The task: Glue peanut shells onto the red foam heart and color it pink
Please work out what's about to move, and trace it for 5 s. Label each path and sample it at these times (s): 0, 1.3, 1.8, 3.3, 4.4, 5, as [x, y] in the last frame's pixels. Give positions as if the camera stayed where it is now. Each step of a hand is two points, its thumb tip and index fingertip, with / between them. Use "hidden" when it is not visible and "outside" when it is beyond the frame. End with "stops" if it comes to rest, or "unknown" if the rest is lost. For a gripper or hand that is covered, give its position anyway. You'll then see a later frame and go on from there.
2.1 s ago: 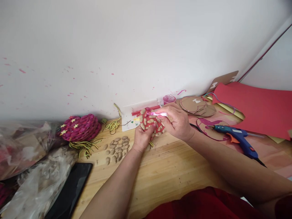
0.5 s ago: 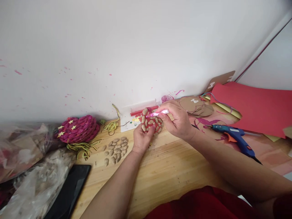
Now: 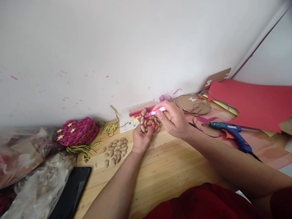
white and pink brush: [156, 112] [160, 114] [162, 111] [159, 113] [159, 112] [156, 117]
right hand: [156, 112]/[154, 113] [160, 114]/[159, 114] [161, 112]/[160, 113] [160, 112]/[159, 113] [160, 111]/[159, 112] [156, 118]/[154, 117]

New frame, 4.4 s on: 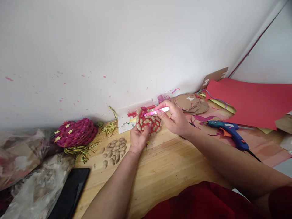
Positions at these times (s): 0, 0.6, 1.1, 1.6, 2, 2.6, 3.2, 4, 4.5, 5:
white and pink brush: [157, 111] [154, 116] [153, 121] [154, 119] [156, 114] [161, 108] [161, 109] [159, 111] [158, 112] [162, 108]
right hand: [158, 111]/[157, 111] [154, 118]/[152, 117] [152, 123]/[149, 122] [153, 120]/[150, 119] [156, 115]/[154, 115] [161, 109]/[160, 109] [160, 109]/[160, 109] [159, 111]/[158, 112] [158, 112]/[157, 112] [161, 108]/[160, 109]

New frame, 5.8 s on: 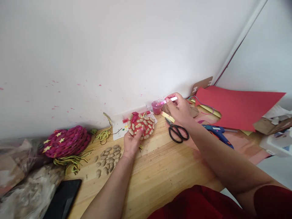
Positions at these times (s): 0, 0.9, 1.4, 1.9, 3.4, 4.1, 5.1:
white and pink brush: [168, 100] [157, 103] [160, 100] [154, 108] [152, 116] [149, 122] [148, 124]
left hand: [144, 127]/[142, 127] [145, 127]/[143, 126] [145, 127]/[144, 126] [148, 129]/[146, 128] [147, 131]/[147, 130] [147, 131]/[146, 132] [146, 131]/[145, 133]
right hand: [167, 99]/[167, 100] [155, 103]/[157, 103] [157, 100]/[159, 102] [156, 101]/[155, 104] [152, 117]/[150, 117] [148, 124]/[146, 123] [147, 127]/[144, 126]

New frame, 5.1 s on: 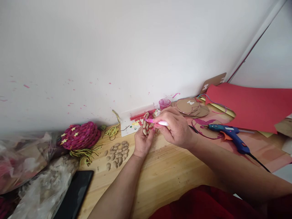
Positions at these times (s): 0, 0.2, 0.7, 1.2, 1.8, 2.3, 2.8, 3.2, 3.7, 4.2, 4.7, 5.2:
white and pink brush: [157, 122] [157, 121] [157, 122] [157, 119] [158, 119] [159, 115] [158, 117] [158, 115] [162, 110] [161, 112] [159, 117] [160, 115]
left hand: [154, 129]/[152, 131] [154, 129]/[152, 132] [154, 129]/[152, 131] [154, 129]/[153, 130] [154, 129]/[154, 129] [155, 128]/[154, 127] [155, 129]/[154, 129] [155, 128]/[154, 128] [155, 128]/[154, 127] [154, 128]/[154, 126] [153, 128]/[152, 126] [153, 127]/[152, 123]
right hand: [155, 125]/[153, 123] [156, 124]/[153, 123] [155, 124]/[153, 123] [157, 121]/[154, 120] [157, 120]/[156, 120] [159, 116]/[158, 116] [158, 117]/[157, 117] [161, 114]/[159, 114] [163, 110]/[162, 110] [163, 111]/[162, 111] [160, 118]/[158, 119] [161, 117]/[158, 117]

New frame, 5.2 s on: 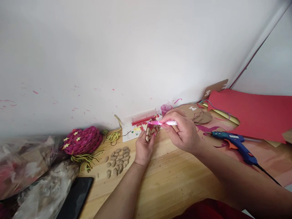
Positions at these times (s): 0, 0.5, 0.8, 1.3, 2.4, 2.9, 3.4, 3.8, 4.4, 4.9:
white and pink brush: [162, 123] [162, 123] [164, 123] [165, 119] [166, 117] [167, 116] [166, 117] [165, 116] [164, 118] [162, 119]
left hand: [154, 134]/[154, 129] [155, 134]/[155, 132] [155, 134]/[155, 132] [156, 135]/[155, 132] [157, 135]/[157, 132] [157, 135]/[157, 132] [156, 135]/[156, 135] [156, 135]/[157, 133] [158, 135]/[155, 140] [160, 136]/[155, 143]
right hand: [163, 124]/[160, 125] [164, 123]/[163, 123] [164, 122]/[163, 123] [166, 119]/[165, 119] [167, 118]/[166, 118] [168, 116]/[167, 117] [168, 116]/[167, 116] [168, 115]/[167, 115] [166, 117]/[165, 118] [164, 120]/[163, 119]

